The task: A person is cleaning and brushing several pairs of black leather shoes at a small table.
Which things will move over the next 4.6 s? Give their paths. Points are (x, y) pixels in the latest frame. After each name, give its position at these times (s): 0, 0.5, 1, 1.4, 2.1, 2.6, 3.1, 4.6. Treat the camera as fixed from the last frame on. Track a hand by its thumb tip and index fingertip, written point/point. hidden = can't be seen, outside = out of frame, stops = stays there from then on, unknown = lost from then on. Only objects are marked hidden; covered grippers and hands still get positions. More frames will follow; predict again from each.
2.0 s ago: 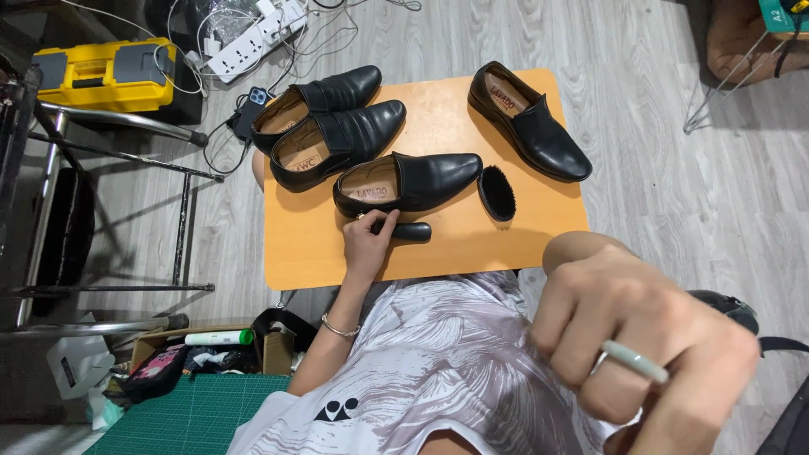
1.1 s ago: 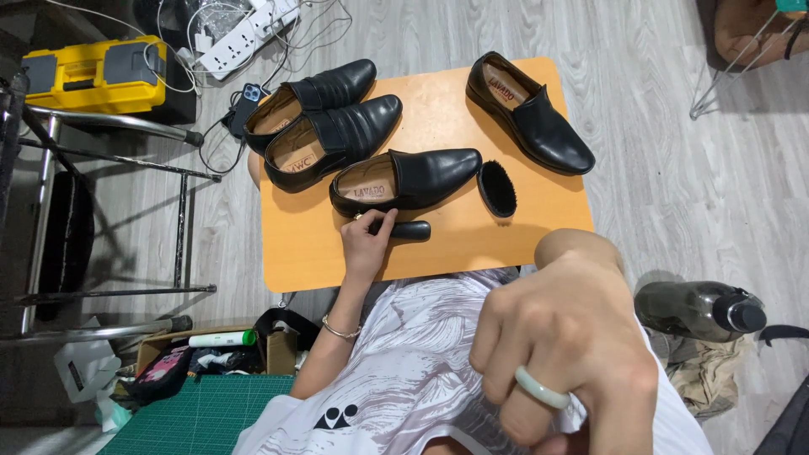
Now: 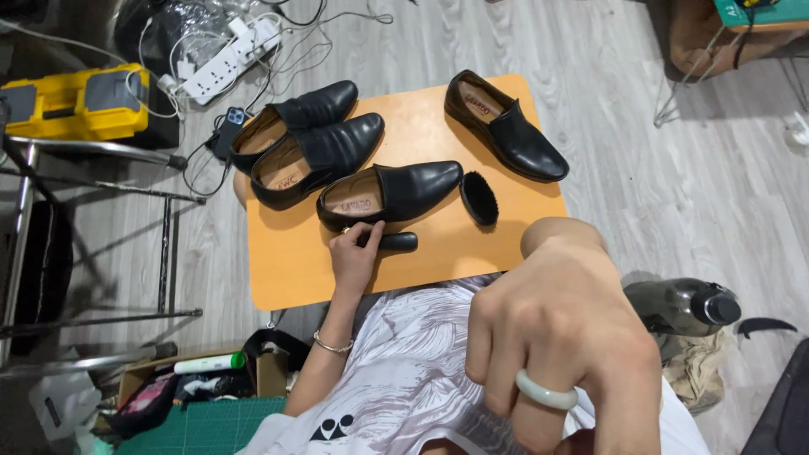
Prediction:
right hand: (529, 436)/(613, 393) (559, 450)/(615, 396) (627, 398)/(699, 374) (628, 390)/(702, 375) (560, 350)/(582, 315) (557, 412)/(573, 387) (531, 443)/outside (465, 216)/(482, 176)

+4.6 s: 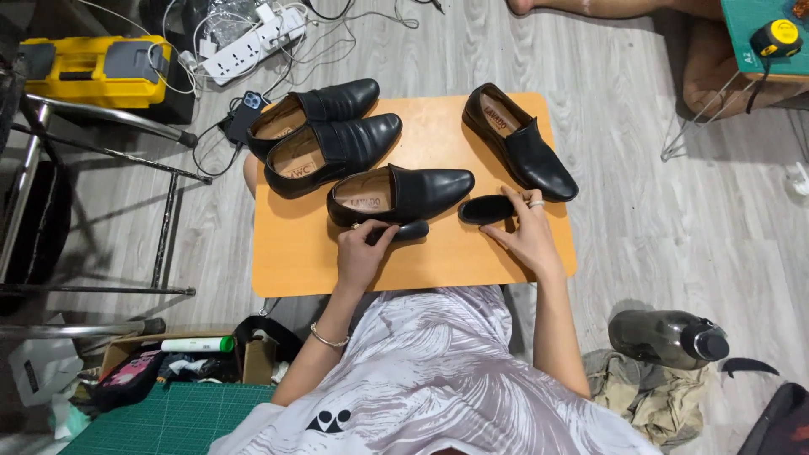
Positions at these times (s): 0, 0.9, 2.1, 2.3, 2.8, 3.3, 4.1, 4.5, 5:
oval black shoe brush: (487, 210) (491, 210) (493, 221) (494, 212) (493, 213) (494, 213) (497, 213) (503, 209) (513, 208)
left hand: (395, 229)/(391, 230) (402, 238)/(395, 233) stops
right hand: (481, 229)/(501, 191) (478, 226)/(496, 199) (478, 229)/(497, 203) (479, 228)/(498, 202) (479, 226)/(498, 200) (480, 227)/(499, 200) (481, 226)/(505, 193) (489, 220)/(509, 191) (500, 221)/(520, 191)

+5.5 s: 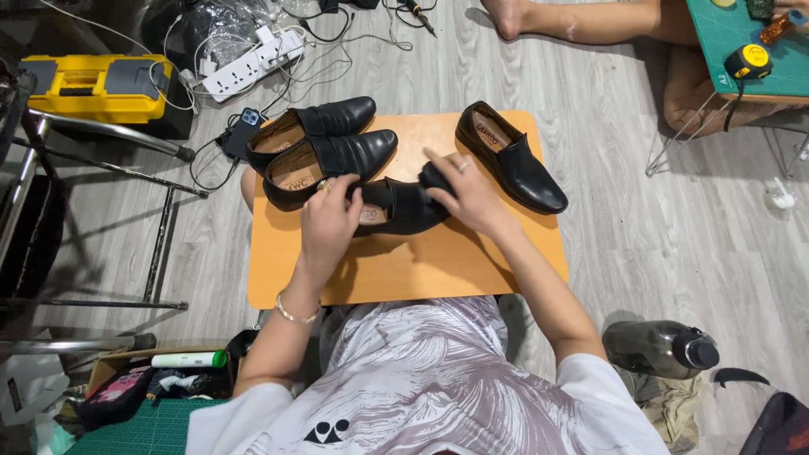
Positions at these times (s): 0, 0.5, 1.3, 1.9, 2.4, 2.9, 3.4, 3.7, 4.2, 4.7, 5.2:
oval black shoe brush: (437, 178) (438, 183) (448, 184) (442, 185) (445, 186) stops
left hand: (357, 192)/(359, 179) (382, 188)/(385, 181) (424, 178)/(420, 158) (419, 194)/(422, 147) (413, 193)/(423, 148) (417, 182)/(427, 152) (420, 179)/(421, 149) (418, 178)/(422, 155) (421, 188)/(430, 166) (427, 189)/(427, 162) (415, 194)/(422, 154)
right hand: (428, 190)/(429, 149) (425, 196)/(421, 163) (436, 195)/(436, 161) (429, 191)/(433, 159) (433, 195)/(438, 165) stops

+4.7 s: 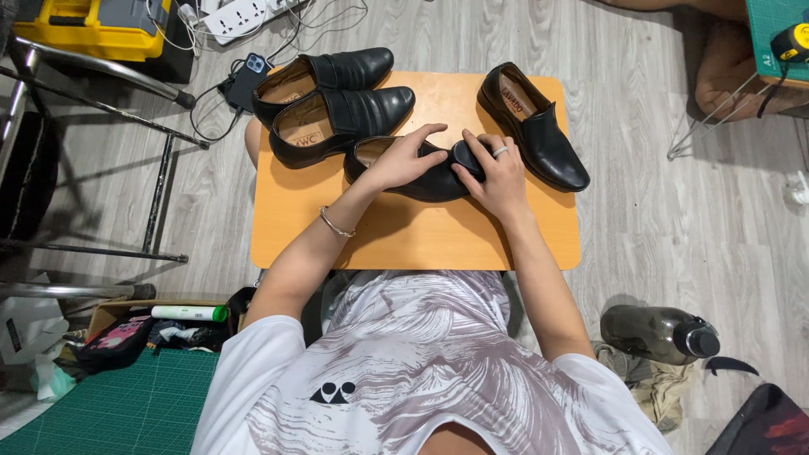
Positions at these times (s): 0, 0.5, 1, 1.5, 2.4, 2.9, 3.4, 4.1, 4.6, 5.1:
left hand: (445, 157)/(447, 128) (432, 162)/(442, 119) (433, 164)/(449, 124) (433, 168)/(449, 126) (442, 165)/(443, 133) (439, 159)/(439, 150) (435, 157)/(444, 154) (432, 154)/(449, 140) stops
right hand: (453, 165)/(464, 132) (453, 165)/(463, 133) (454, 159)/(465, 131) (452, 161)/(465, 132) (452, 162)/(465, 132) (453, 162)/(465, 133) (462, 156)/(475, 127) (467, 152)/(482, 124) (467, 153)/(482, 124) (459, 162)/(476, 127)

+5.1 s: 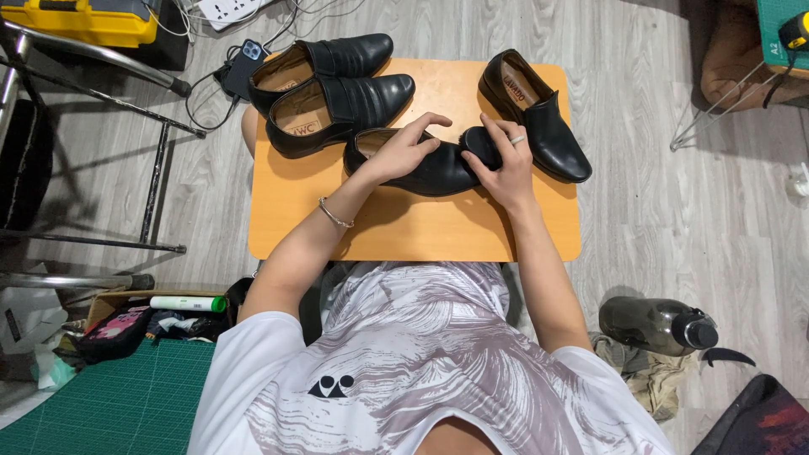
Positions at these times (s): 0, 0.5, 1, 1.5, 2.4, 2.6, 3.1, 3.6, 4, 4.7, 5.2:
black leather Lavado loafer: (416, 172) (415, 172) (417, 173) (432, 166) (434, 168) (436, 170) (435, 168) (437, 168) (435, 168) (434, 169) (428, 171)
oval black shoe brush: (480, 148) (481, 145) (485, 146) (650, 83) (633, 98) (641, 99) (660, 98) (659, 104) (667, 105) (583, 117) (455, 158)
left hand: (434, 144)/(451, 125) (433, 143)/(449, 122) (438, 148)/(450, 125) (442, 146)/(448, 132) (444, 143)/(453, 138) (448, 146)/(454, 136) (443, 150)/(453, 133) (444, 151)/(455, 127) (444, 150)/(453, 129) (444, 147)/(455, 127) (440, 119)/(450, 115)
right hand: (463, 151)/(481, 115) (464, 148)/(484, 111) (468, 151)/(489, 114) (691, 70)/(744, 40) (675, 85)/(721, 66) (684, 87)/(726, 71) (707, 88)/(746, 67) (704, 95)/(742, 76) (712, 97)/(751, 77) (597, 111)/(598, 96) (442, 170)/(446, 140)

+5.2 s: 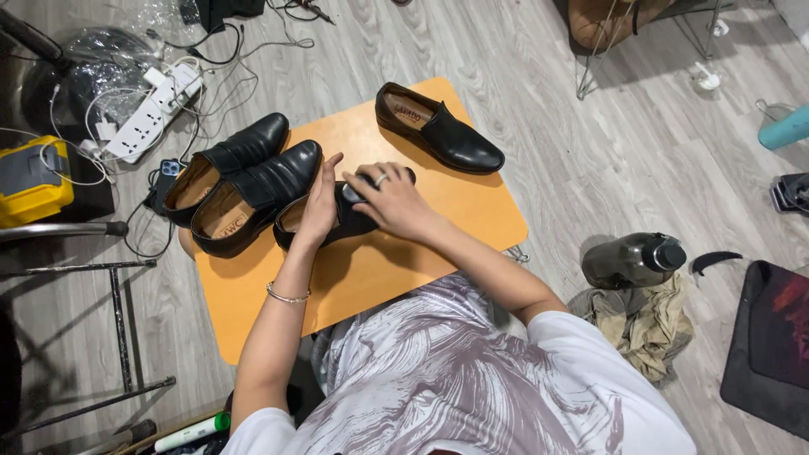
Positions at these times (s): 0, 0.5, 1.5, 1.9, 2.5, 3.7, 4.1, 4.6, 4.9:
oval black shoe brush: (363, 191) (364, 193) (353, 208) (358, 200) (383, 189) (362, 214) (375, 196) (396, 189) (415, 184)
left hand: (329, 165)/(343, 154) (324, 164)/(342, 155) (315, 164)/(345, 156) (312, 161)/(349, 154) (316, 161)/(351, 153) (335, 176)/(341, 154) (346, 175)/(332, 151) (315, 205)/(312, 173) (321, 209)/(321, 201)
right hand: (356, 206)/(348, 179) (356, 211)/(348, 178) (354, 224)/(343, 192) (356, 217)/(348, 185) (372, 209)/(368, 177) (357, 226)/(348, 196) (371, 211)/(364, 182) (385, 202)/(384, 170) (403, 195)/(403, 163)

